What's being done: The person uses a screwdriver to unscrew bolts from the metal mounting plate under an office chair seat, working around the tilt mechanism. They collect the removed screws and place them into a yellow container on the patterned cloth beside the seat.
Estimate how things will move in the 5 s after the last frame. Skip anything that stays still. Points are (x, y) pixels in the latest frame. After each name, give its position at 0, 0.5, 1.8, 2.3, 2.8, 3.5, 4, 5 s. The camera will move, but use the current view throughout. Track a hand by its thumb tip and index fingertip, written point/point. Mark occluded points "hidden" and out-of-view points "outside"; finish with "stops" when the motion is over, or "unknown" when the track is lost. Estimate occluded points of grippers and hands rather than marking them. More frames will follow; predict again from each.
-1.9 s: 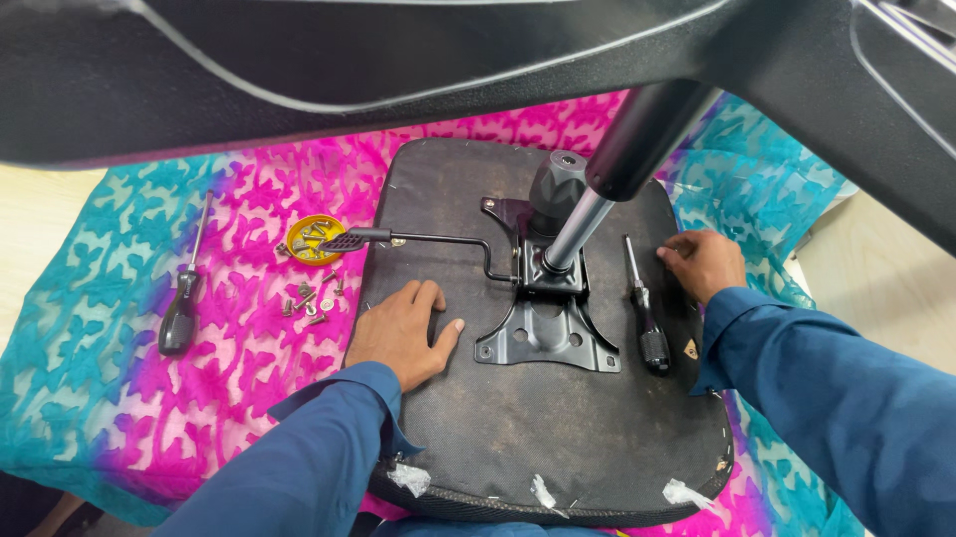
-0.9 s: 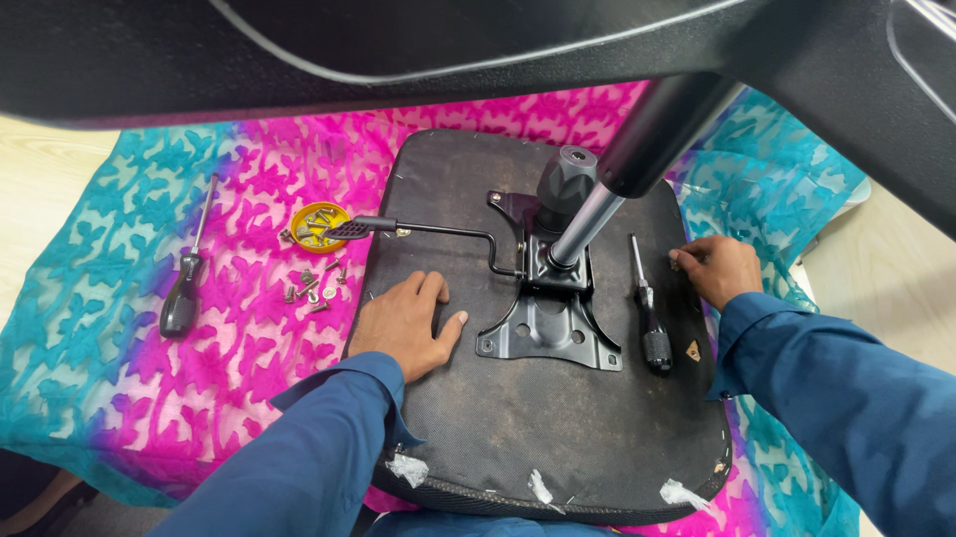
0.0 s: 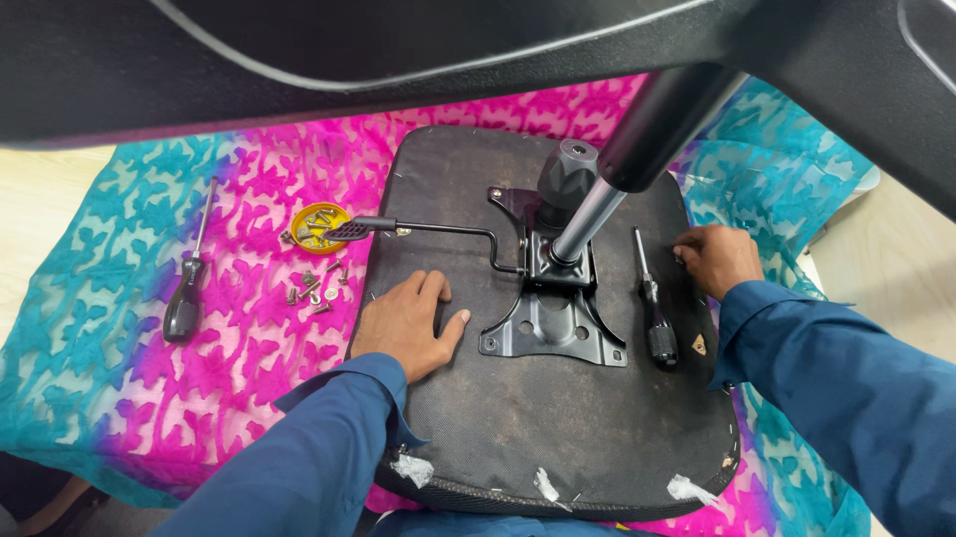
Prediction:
right hand: (678, 251)/(678, 241) (681, 253)/(670, 241) (674, 256)/(687, 252) (677, 258)/(694, 263) (680, 257)/(694, 261) (680, 259)/(691, 258) (675, 258)/(687, 256) (684, 259)/(682, 253)

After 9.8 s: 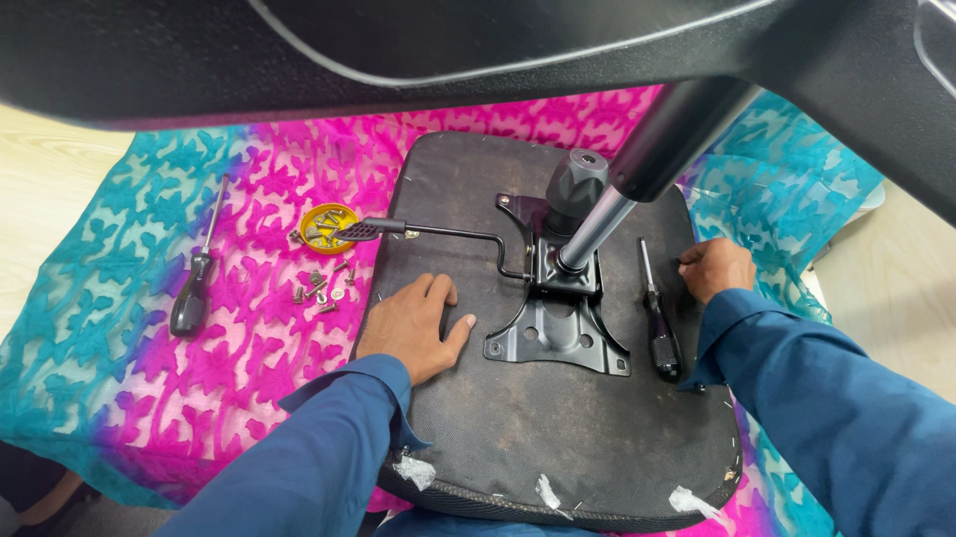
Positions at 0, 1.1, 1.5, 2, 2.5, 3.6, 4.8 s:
small metal bolt: hidden hidden hidden hidden (537, 291) (335, 263) hidden
left hand: (469, 321)/(447, 298) (473, 322)/(449, 299) (473, 321)/(451, 299) (481, 293)/(456, 297) (533, 277)/(535, 291) (325, 254)/(315, 259) (408, 263)/(389, 252)
right hand: (685, 270)/(685, 258) (682, 274)/(686, 267) (685, 247)/(688, 242) (620, 260)/(620, 258) (545, 293)/(538, 282) (543, 288)/(541, 281) (556, 331)/(578, 317)

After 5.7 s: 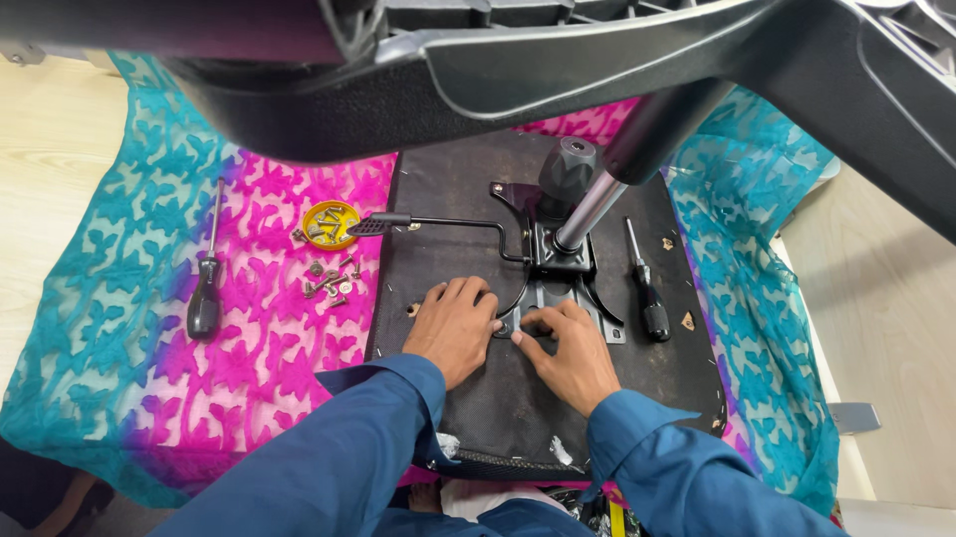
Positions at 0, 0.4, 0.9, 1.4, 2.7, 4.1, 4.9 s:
black-handled screwdriver with ribbed grip: (644, 282) (644, 282) (657, 298) (670, 294) (695, 314) (529, 154) (530, 150)
left hand: (500, 326)/(492, 306) (505, 347)/(484, 284) (487, 352)/(474, 291) (483, 354)/(468, 293) (483, 346)/(467, 295) (474, 337)/(447, 277) unknown
right hand: (517, 338)/(527, 323) (574, 310)/(607, 267) (618, 323)/(653, 296) (684, 300)/(694, 284) (714, 257)/(770, 236) (530, 113)/(590, 53) (530, 115)/(560, 72)

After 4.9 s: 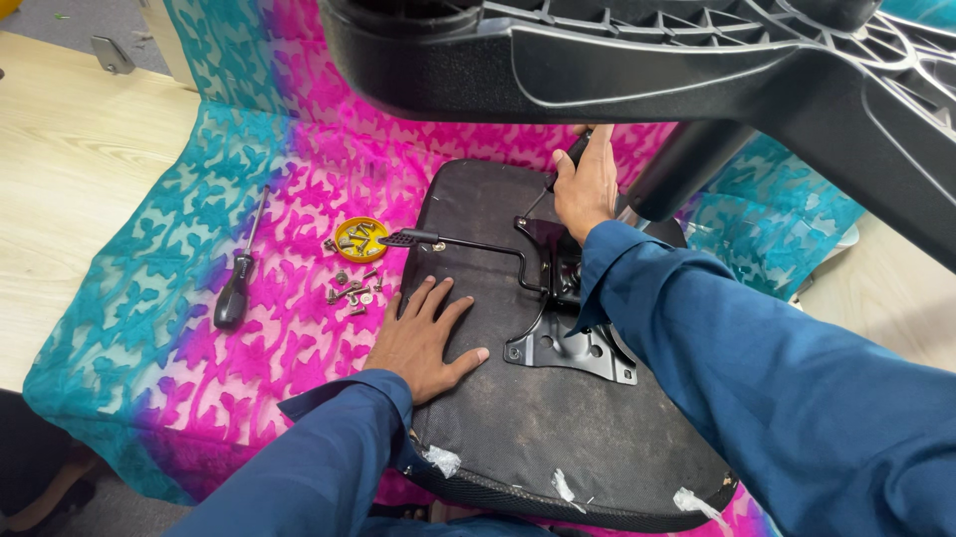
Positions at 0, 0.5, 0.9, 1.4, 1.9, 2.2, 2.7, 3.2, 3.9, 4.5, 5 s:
right hand: (557, 154)/(588, 119) (557, 156)/(586, 123) (563, 129)/(575, 119) (565, 130)/(575, 119) (571, 131)/(576, 116) (567, 127)/(574, 117) (569, 131)/(578, 118) (574, 133)/(580, 120) (569, 129)/(578, 119) (567, 127)/(579, 116) (578, 125)/(585, 115)

